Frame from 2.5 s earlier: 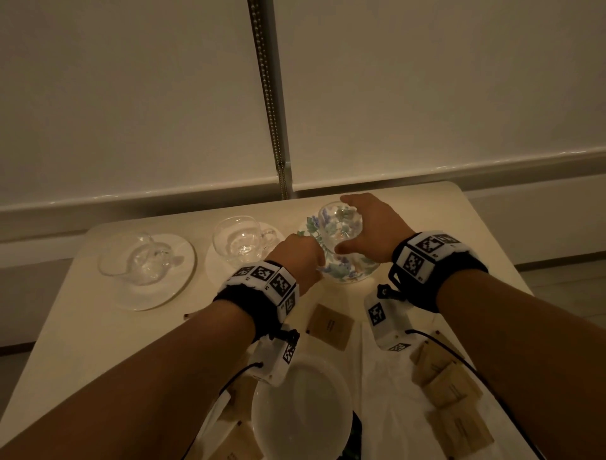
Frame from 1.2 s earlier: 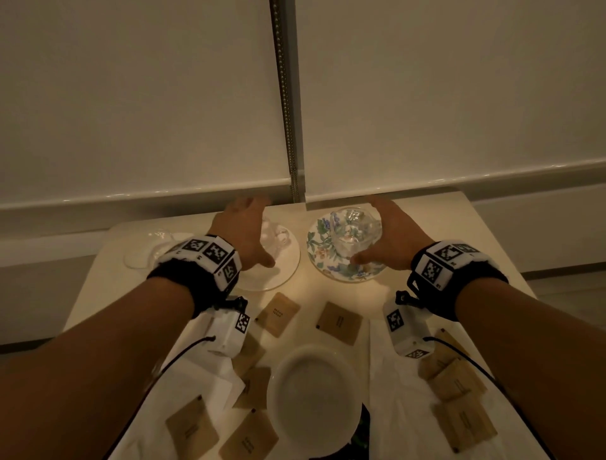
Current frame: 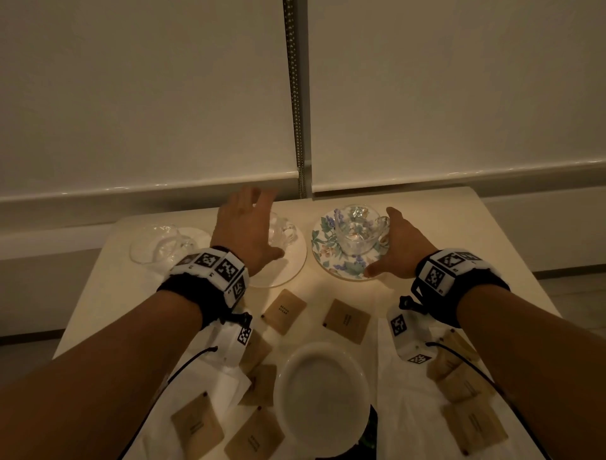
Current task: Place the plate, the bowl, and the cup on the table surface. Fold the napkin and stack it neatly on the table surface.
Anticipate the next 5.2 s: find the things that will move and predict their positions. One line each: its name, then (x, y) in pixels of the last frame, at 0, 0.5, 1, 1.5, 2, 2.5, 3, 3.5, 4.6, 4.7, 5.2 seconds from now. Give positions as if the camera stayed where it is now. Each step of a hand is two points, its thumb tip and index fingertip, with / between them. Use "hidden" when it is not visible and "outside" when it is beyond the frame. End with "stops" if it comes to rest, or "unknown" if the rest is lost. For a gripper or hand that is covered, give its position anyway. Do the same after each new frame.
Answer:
clear glass cup: (276, 232) (276, 232) (276, 232) (274, 228) (265, 231) (266, 231) (267, 232) hidden (260, 242) stops
left hand: (285, 252)/(273, 195) (298, 278)/(307, 264) (294, 293)/(290, 278) (285, 244)/(271, 192) (271, 260)/(261, 193) (269, 260)/(261, 192) (271, 263)/(261, 187) (306, 306)/(293, 262) outside outside outside/(269, 426)
right hand: (363, 274)/(390, 211) (350, 259)/(371, 194) (348, 252)/(364, 199) (358, 277)/(384, 215) (342, 252)/(355, 200) (345, 252)/(355, 202) (343, 258)/(356, 196) (388, 282)/(398, 259) outside outside outside

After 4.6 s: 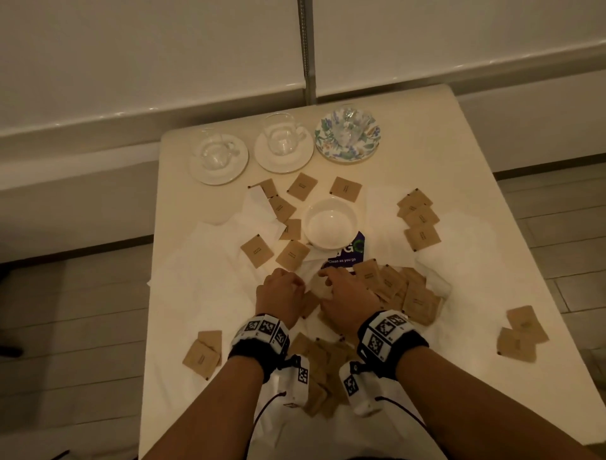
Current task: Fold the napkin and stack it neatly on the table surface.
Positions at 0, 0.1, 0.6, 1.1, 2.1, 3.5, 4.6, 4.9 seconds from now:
white bowl: (330, 224) (330, 224) (330, 224) (332, 218) (335, 211) stops
white paper napkin: (315, 276) (315, 276) (308, 284) (315, 274) (350, 252) (354, 252) (357, 240) (354, 251)
left hand: (300, 282)/(301, 284) (300, 280)/(302, 281) (306, 257)/(301, 240) (325, 244)/(320, 238) (304, 252)/(318, 228) (339, 236)/(333, 200) (338, 244)/(336, 218) (333, 238)/(334, 223)
right hand: (321, 295)/(318, 271) (317, 292)/(309, 261) (319, 277)/(317, 270) (322, 270)/(320, 270) (376, 230)/(370, 233) (384, 235)/(382, 221) (379, 243)/(383, 215) (379, 232)/(374, 228)

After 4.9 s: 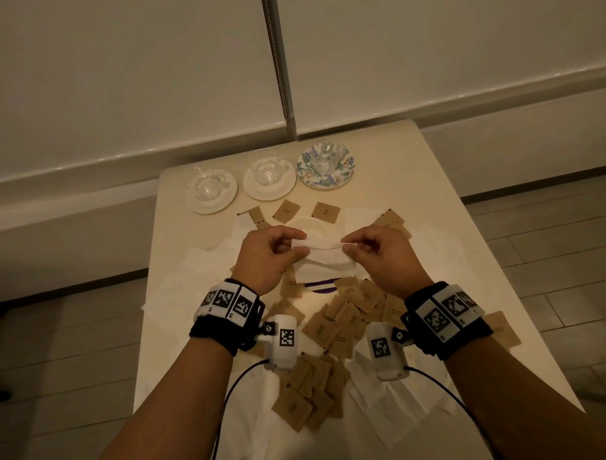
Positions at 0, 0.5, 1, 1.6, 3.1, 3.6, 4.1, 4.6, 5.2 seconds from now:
white paper napkin: (323, 260) (323, 263) (325, 261) (318, 253) (349, 198) (379, 171) (380, 162) (377, 171) (381, 169)
left hand: (306, 251)/(306, 237) (315, 245)/(312, 247) (306, 233)/(310, 236) (306, 236)/(306, 209) (329, 189)/(337, 158) (332, 154)/(328, 133) (368, 163)/(371, 156) (370, 194)/(370, 189) (372, 170)/(374, 168)
right hand: (346, 244)/(342, 241) (335, 249)/(335, 235) (334, 249)/(337, 251) (367, 238)/(365, 235) (364, 195)/(365, 204) (393, 161)/(398, 172) (391, 150)/(407, 150) (387, 178)/(384, 173) (387, 169)/(381, 161)

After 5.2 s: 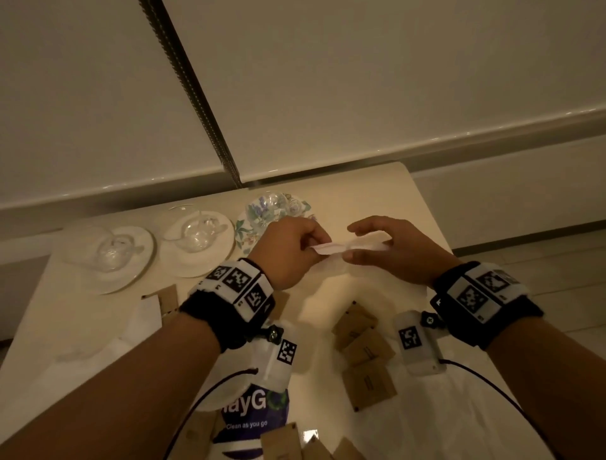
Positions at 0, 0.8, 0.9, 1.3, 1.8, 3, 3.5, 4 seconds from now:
white paper napkin: (341, 249) (286, 304) (279, 309) (290, 306) (300, 317) (347, 301) (343, 295) (332, 308)
white paper napkin: (417, 394) (417, 394) (417, 394) outside (279, 413) stops
bunch of brown paper packets: (365, 354) (365, 354) (365, 354) (321, 400) (311, 418) stops
left hand: (328, 250)/(331, 248) (269, 273)/(267, 285) (268, 270)/(265, 285) (277, 272)/(276, 280) (295, 284)/(294, 290) (322, 314)/(328, 280) (320, 319)/(326, 291) (321, 294)/(314, 281)
right hand: (346, 255)/(344, 233) (319, 306)/(323, 308) (354, 319)/(355, 307) (328, 385)/(321, 343) (310, 324)/(320, 315) (356, 316)/(359, 307) (353, 314)/(360, 305) (308, 239)/(310, 249)

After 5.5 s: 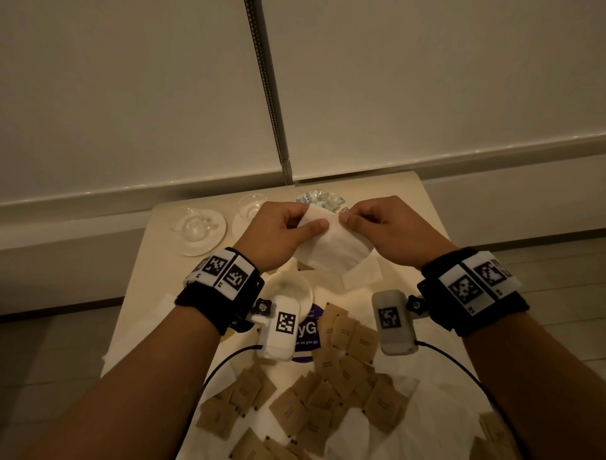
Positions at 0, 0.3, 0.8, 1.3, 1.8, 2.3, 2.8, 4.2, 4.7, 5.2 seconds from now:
white paper napkin: (332, 242) (323, 242) (324, 234) (331, 232) (322, 236) (327, 233) (323, 248) (371, 233) (362, 261) (359, 264)
left hand: (324, 221)/(327, 218) (314, 209)/(312, 223) (307, 219)/(299, 198) (299, 206)/(302, 208) (312, 207)/(313, 197) (323, 204)/(328, 208) (317, 217)/(322, 222) (350, 226)/(348, 226) (340, 252)/(337, 257) (336, 256)/(334, 262)
right hand: (340, 216)/(339, 228) (344, 240)/(353, 224) (361, 219)/(356, 224) (368, 212)/(362, 222) (342, 224)/(340, 218) (336, 225)/(336, 229) (349, 235)/(346, 239) (389, 230)/(393, 221) (375, 254)/(383, 245) (371, 255)/(377, 247)

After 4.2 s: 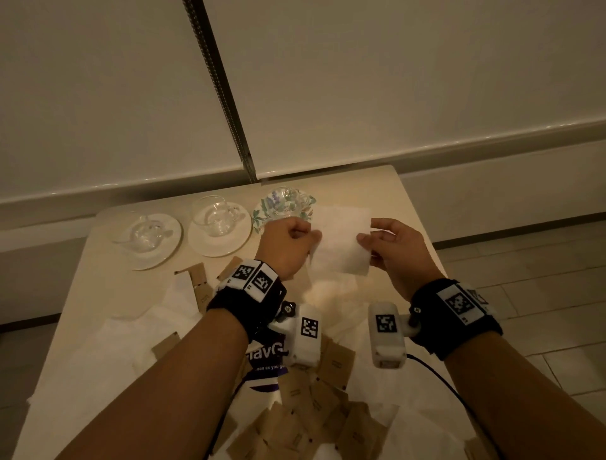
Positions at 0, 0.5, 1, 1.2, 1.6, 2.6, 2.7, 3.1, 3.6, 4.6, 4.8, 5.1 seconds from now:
white paper napkin: (340, 240) (335, 268) (332, 272) (332, 274) (335, 273) (330, 275) (330, 275) (330, 275) (330, 275) (330, 275) (330, 275) hidden
white paper napkin: (323, 308) (323, 308) (323, 308) (323, 308) (323, 308) (323, 308) (323, 308) (358, 356) outside outside outside outside
left hand: (316, 233)/(314, 233) (310, 259)/(306, 264) (306, 263)/(304, 271) (307, 273)/(302, 278) (309, 269)/(304, 277) (340, 303)/(333, 292) (346, 326)/(336, 313) (334, 344)/(329, 345) (280, 374)/(286, 369) (241, 365)/(245, 361) (244, 351)/(252, 344) (253, 339)/(251, 304)
right hand: (360, 237)/(365, 226) (349, 259)/(357, 249) (344, 260)/(351, 251) (344, 263)/(350, 254) (346, 259)/(353, 249) (363, 288)/(358, 281) (362, 314)/(364, 298) (365, 336)/(365, 326) (316, 396)/(327, 384) (298, 438)/(301, 416) (271, 430)/(283, 376) (278, 344)/(278, 327)

